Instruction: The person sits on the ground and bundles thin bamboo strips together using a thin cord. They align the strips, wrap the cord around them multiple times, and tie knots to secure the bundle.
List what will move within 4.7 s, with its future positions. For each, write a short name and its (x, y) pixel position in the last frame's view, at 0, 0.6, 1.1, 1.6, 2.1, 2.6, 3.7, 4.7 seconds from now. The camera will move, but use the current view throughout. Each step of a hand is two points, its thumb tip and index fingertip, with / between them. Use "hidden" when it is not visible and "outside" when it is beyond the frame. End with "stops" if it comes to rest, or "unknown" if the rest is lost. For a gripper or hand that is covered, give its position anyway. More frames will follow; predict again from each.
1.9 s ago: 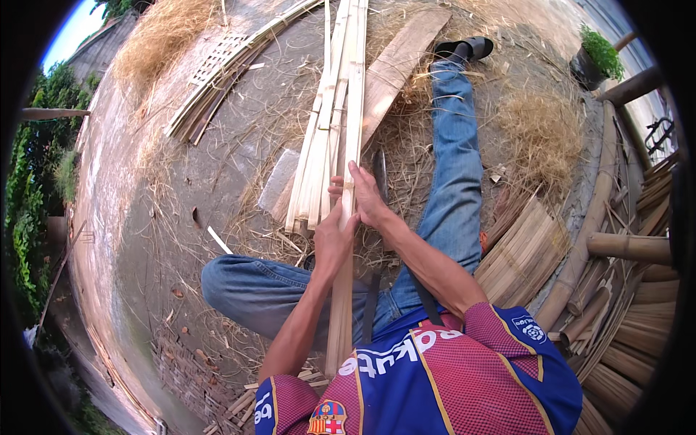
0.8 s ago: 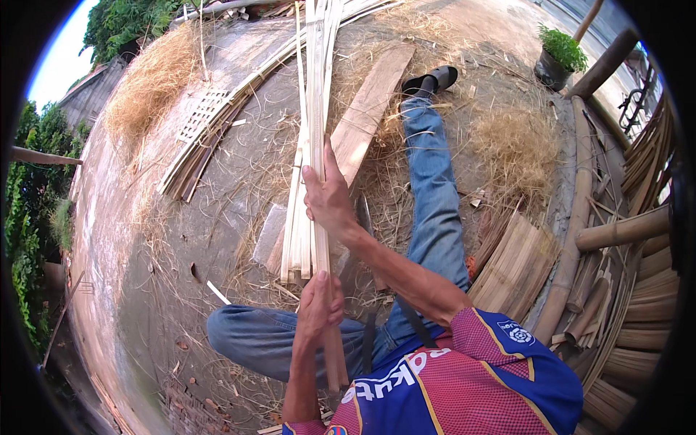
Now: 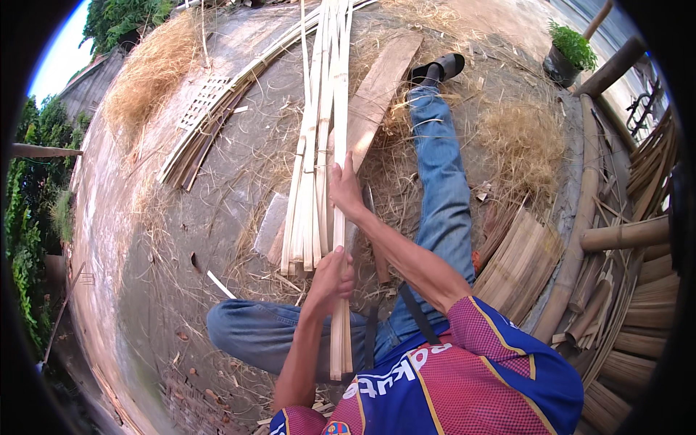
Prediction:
bundle of long bamboo strips: (340, 152) (347, 148) (339, 146) (330, 158) (343, 161) (365, 152) stops
left hand: (341, 249)/(350, 261) (343, 247)/(353, 259) (335, 255)/(349, 268) (331, 241)/(351, 247) (347, 197)/(360, 209) (365, 188)/(387, 196) (371, 196)/(389, 203) (374, 200)/(397, 205)
right hand: (335, 166)/(351, 151) (341, 171)/(352, 155) (333, 158)/(349, 136) (329, 158)/(340, 143) (388, 198)/(373, 184) (385, 283)/(387, 241) (396, 206)/(395, 213) (391, 281)/(394, 271)

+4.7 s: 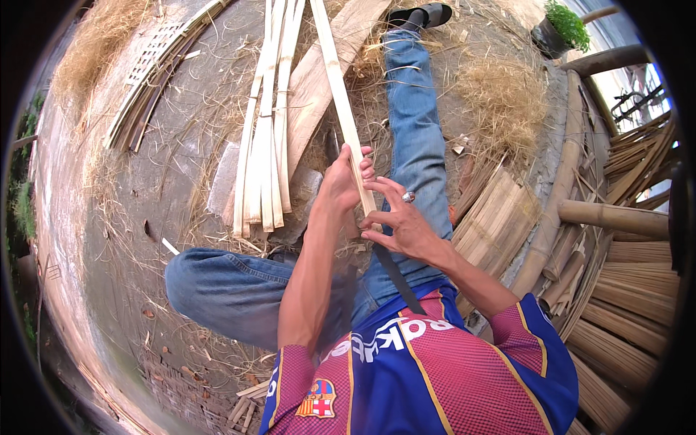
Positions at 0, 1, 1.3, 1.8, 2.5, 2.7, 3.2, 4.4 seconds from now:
bundle of long bamboo strips: (338, 89) (318, 86) (318, 86) (297, 84) (303, 67) (308, 65) (305, 67) (299, 72)
thin bamboo cord: hidden hidden hidden hidden (507, 161) (534, 201) (468, 205) (444, 106)
left hand: (343, 145)/(369, 152) (314, 199)/(329, 218) (317, 195)/(330, 207) (275, 149)/(285, 165) (295, 140)/(305, 155) stops
right hand: (366, 239)/(369, 227) (306, 136)/(297, 148) (305, 138)/(298, 151) (414, 135)/(397, 138) (513, 167)/(514, 166) (551, 166)/(549, 164) (466, 168)/(464, 168) (453, 108)/(448, 107)

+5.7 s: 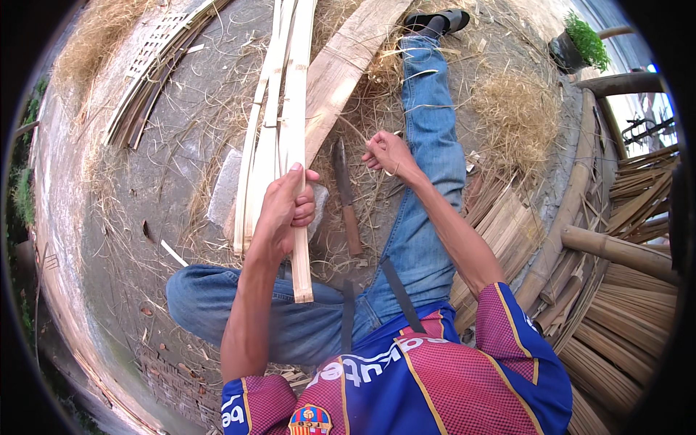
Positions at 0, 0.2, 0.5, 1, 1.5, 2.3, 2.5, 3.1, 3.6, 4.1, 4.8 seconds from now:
bundle of long bamboo strips: (296, 120) (295, 120) (293, 121) (293, 118) (297, 116) (285, 115) (287, 125) (286, 138) (296, 136) (296, 149) (295, 146)
thin bamboo cord: (364, 141) (372, 181) (366, 167) (340, 157) (356, 181) (290, 177) (286, 184) (288, 197) (290, 207) (293, 223) (291, 216)
left hand: (298, 165)/(315, 178) (299, 165)/(315, 177) (297, 165)/(313, 177) (299, 169)/(313, 180) (306, 175)/(296, 161) (292, 199)/(279, 181) (295, 206)/(294, 195) (303, 274)/(307, 267) (310, 216)/(306, 221) (305, 219)/(303, 228) (303, 220)/(301, 230)
right hand: (370, 144)/(372, 147) (369, 176)/(371, 175) (373, 154)/(377, 154) (338, 158)/(341, 162) (316, 171)/(313, 170) (290, 176)/(277, 175) (281, 178)/(286, 173) (288, 193)/(297, 187) (283, 203)/(290, 198) (289, 212)/(292, 208) (271, 210)/(288, 202)

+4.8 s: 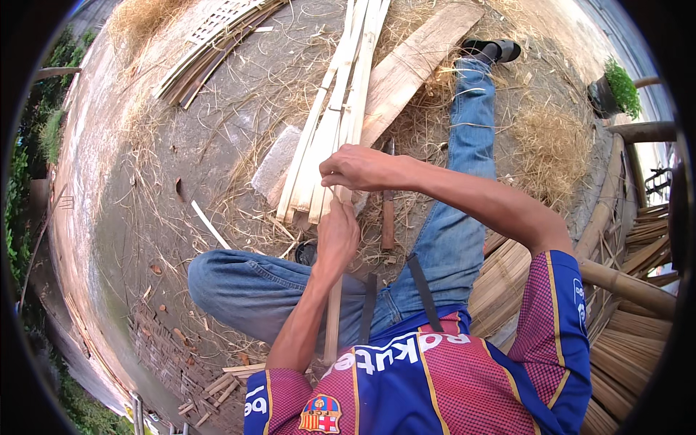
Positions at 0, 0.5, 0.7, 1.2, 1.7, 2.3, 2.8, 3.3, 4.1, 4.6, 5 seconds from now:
bundle of long bamboo strips: (353, 133) (349, 138) (353, 134) (349, 137) (353, 139) (351, 136) (364, 139) (364, 134) (367, 140) (371, 141) (374, 148)
thin bamboo cord: (338, 196) (339, 210) (336, 192) (344, 196) (352, 200) (343, 202) (357, 195) (351, 201) (358, 206) (365, 202) (372, 203)
left hand: (349, 202)/(343, 213) (348, 203)/(347, 212) (346, 204)/(342, 214) (361, 213)/(356, 206) (360, 211)/(357, 209) (359, 210)/(357, 210) (359, 202)/(349, 184) (350, 184)/(346, 184) (347, 183)/(347, 183) (371, 190)/(362, 196) (382, 197)/(368, 201)
right hand: (324, 184)/(339, 181) (340, 212)/(354, 208) (330, 181)/(337, 175) (339, 217)/(352, 217) (374, 204)/(375, 200) (334, 177)/(339, 172) (363, 184)/(370, 185) (362, 113)/(375, 117) (362, 98)/(364, 101) (371, 94)/(358, 99) (371, 123)/(377, 129)

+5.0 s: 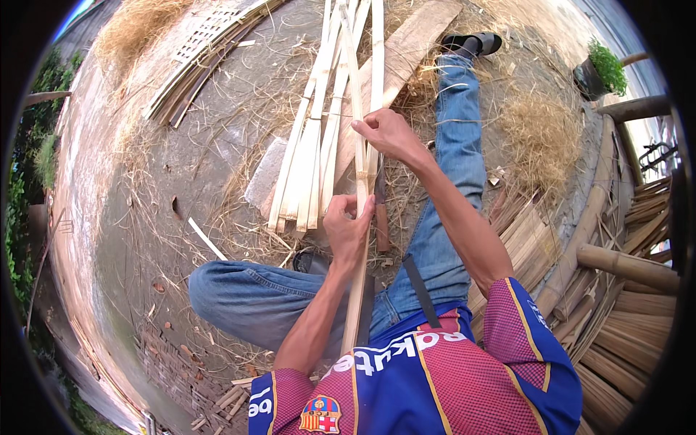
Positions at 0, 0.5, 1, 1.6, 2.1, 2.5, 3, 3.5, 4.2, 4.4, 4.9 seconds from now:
bundle of long bamboo strips: (361, 152) (362, 151) (362, 154) (361, 155) (359, 158) (360, 160) (359, 154) (357, 153) (317, 120) (313, 92) (325, 102)
thin bamboo cord: (363, 207) (373, 197) (369, 211) (360, 221) (358, 226) (366, 224) (368, 196) (350, 229) (313, 176) (311, 100) (326, 96)
left hand: (372, 200)/(359, 205) (368, 198)/(355, 202) (366, 199)/(352, 203) (368, 198)/(355, 197) (349, 189)/(352, 201) (354, 189)/(353, 196) (352, 192)/(350, 193) (360, 240)/(327, 217) (342, 242)/(335, 232) (334, 164)/(330, 160) (338, 125)/(340, 138)
right hand: (356, 128)/(364, 133) (384, 196)/(386, 190) (382, 204)/(383, 199) (350, 143)/(353, 153) (362, 185)/(375, 180) (375, 221)/(379, 233) (370, 157)/(366, 165) (346, 146)/(346, 149) (308, 56)/(312, 67) (338, 28)/(333, 44) (320, 233)/(312, 241)

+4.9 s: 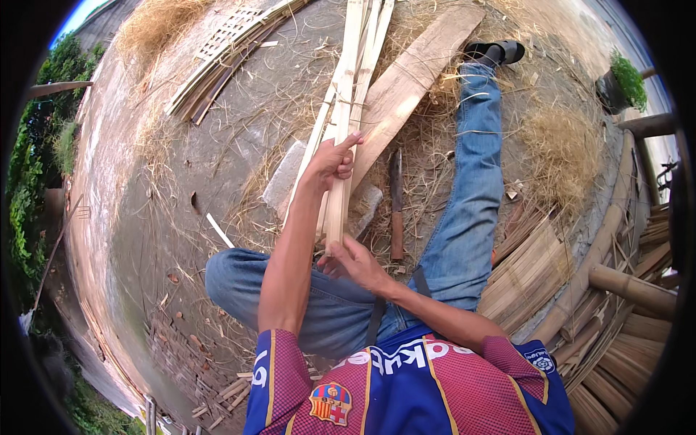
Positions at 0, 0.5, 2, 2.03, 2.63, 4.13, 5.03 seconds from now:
bundle of long bamboo strips: (344, 109) (352, 119) (356, 103) (357, 101) (391, 88) (349, 183) (328, 165)
bunch of tied bamboo bundles: (326, 114) (326, 114) (339, 101) (340, 99) (374, 83) (328, 184) (317, 158)
thin bamboo cord: (345, 102) (353, 83) hidden hidden hidden hidden hidden
left hand: (356, 132)/(359, 145) (318, 176)/(314, 178) (340, 159)/(317, 169) (343, 160)/(320, 169) (373, 158)/(384, 156) (269, 359)/(259, 341) (326, 218)/(292, 197)
right hand: (333, 239)/(325, 245) (360, 192)/(336, 208) (330, 188)/(348, 189) (330, 188)/(349, 188) (356, 187)/(380, 172) (344, 160)/(314, 168) (314, 277)/(322, 279)

